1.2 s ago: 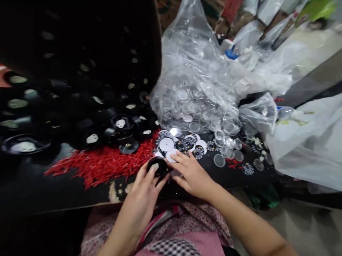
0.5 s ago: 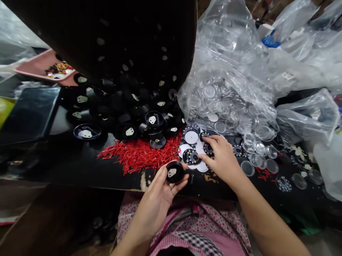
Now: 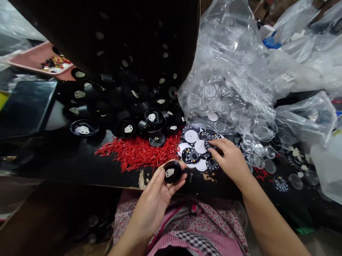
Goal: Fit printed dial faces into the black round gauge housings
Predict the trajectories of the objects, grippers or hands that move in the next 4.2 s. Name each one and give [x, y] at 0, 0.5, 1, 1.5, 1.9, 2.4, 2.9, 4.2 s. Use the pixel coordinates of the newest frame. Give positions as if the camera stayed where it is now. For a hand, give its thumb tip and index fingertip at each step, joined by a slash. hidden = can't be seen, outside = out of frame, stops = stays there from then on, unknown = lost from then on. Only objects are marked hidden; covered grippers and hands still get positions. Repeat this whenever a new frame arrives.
black round gauge housing: [173, 171] [166, 166] [176, 167] [177, 174] [159, 181] [149, 170] [159, 171] hidden
black printed dial face: [211, 146] [182, 166] [183, 168] [179, 177] [162, 182] [150, 170] [160, 171] hidden
left hand: [165, 166]/[176, 162] [153, 163]/[168, 155] [167, 167]/[175, 158] [179, 179]/[180, 165] [162, 184]/[162, 172] [151, 170]/[150, 161] [159, 172]/[162, 164] unknown
right hand: [211, 148]/[209, 142] [189, 172]/[181, 168] [187, 162]/[182, 159] [182, 171]/[181, 162] [176, 172]/[172, 166] [179, 157]/[181, 161] [177, 171]/[178, 170] [218, 177]/[219, 183]

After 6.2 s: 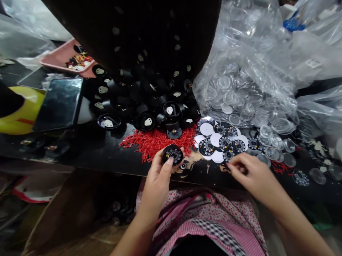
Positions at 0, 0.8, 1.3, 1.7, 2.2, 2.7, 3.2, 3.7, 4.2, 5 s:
black round gauge housing: [173, 155] [179, 144] [185, 150] [189, 155] [170, 164] [166, 156] [167, 160] [177, 158] [181, 158] [187, 159]
black printed dial face: [173, 155] [180, 144] [177, 151] [175, 156] [171, 164] [167, 156] [168, 160] [177, 158] hidden hidden
small red gauge needle: hidden hidden hidden hidden hidden hidden [189, 146] [192, 157] [192, 159] hidden
bunch of clear plastic lenses: [241, 102] [241, 102] [241, 102] [238, 104] [234, 107] [234, 114] stops
left hand: [173, 157]/[173, 149] [182, 146]/[177, 139] unknown
right hand: [230, 165]/[231, 168] [204, 152]/[205, 133] [254, 102]/[258, 97] unknown

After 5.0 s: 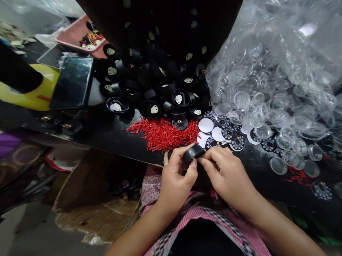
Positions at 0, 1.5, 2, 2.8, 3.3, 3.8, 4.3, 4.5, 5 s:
black round gauge housing: [193, 154] hidden hidden [220, 169] [134, 181] hidden hidden hidden hidden
black round gauge housing: [153, 109] [153, 109] [153, 109] [153, 109] [153, 109] [145, 105] [199, 160] [195, 165] [196, 155]
clear round plastic lens: hidden [254, 124] [264, 115] [220, 167] [135, 180] hidden hidden hidden hidden
right hand: [202, 159]/[205, 169] [246, 134]/[247, 121] [280, 117]/[266, 110] [231, 146]/[225, 157] [216, 150]/[212, 155] [201, 160]/[200, 168] [203, 163]/[207, 162] [221, 143]/[221, 138] [223, 145]/[221, 134]

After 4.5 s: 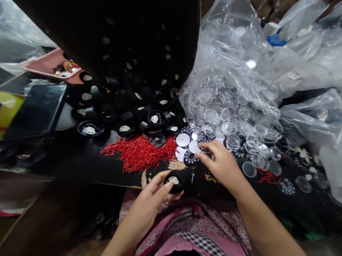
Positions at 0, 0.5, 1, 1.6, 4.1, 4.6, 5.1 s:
black round gauge housing: [174, 181] [173, 172] [174, 167] [178, 170] hidden hidden hidden
black printed dial face: [191, 157] [192, 158] [178, 165] [183, 169] hidden hidden hidden
left hand: [175, 179]/[176, 171] [161, 165]/[172, 160] [173, 170]/[173, 156] [176, 173]/[178, 159] unknown
right hand: [195, 156]/[197, 151] [196, 157]/[194, 148] [182, 161]/[184, 160] [182, 165]/[190, 168] unknown

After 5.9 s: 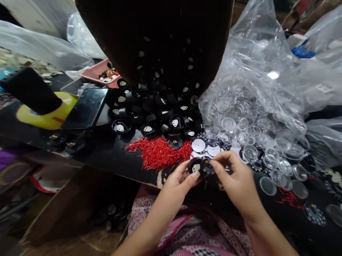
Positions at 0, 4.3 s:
black round gauge housing: [198, 168] [174, 175]
left hand: [200, 171]/[199, 161] [163, 177]/[174, 162]

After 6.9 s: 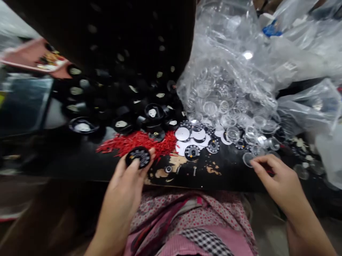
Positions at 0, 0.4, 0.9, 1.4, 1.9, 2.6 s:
black round gauge housing: [138, 158] [140, 166] [148, 164] [163, 160] [163, 165] [168, 161]
black printed dial face: [139, 158] [141, 166] [150, 164] [165, 160] [166, 160] [169, 161]
small red gauge needle: hidden [172, 153] [166, 161] [166, 163] hidden hidden
left hand: [136, 157]/[139, 151] [139, 165]/[141, 157] [146, 162]/[153, 156] [165, 164]/[165, 153] [166, 167]/[164, 158] [163, 162]/[167, 154]
right hand: [248, 162]/[247, 163] [176, 152]/[177, 153] [169, 158]/[173, 163] [171, 162]/[171, 168] [172, 166]/[178, 176] [174, 159]/[174, 165]

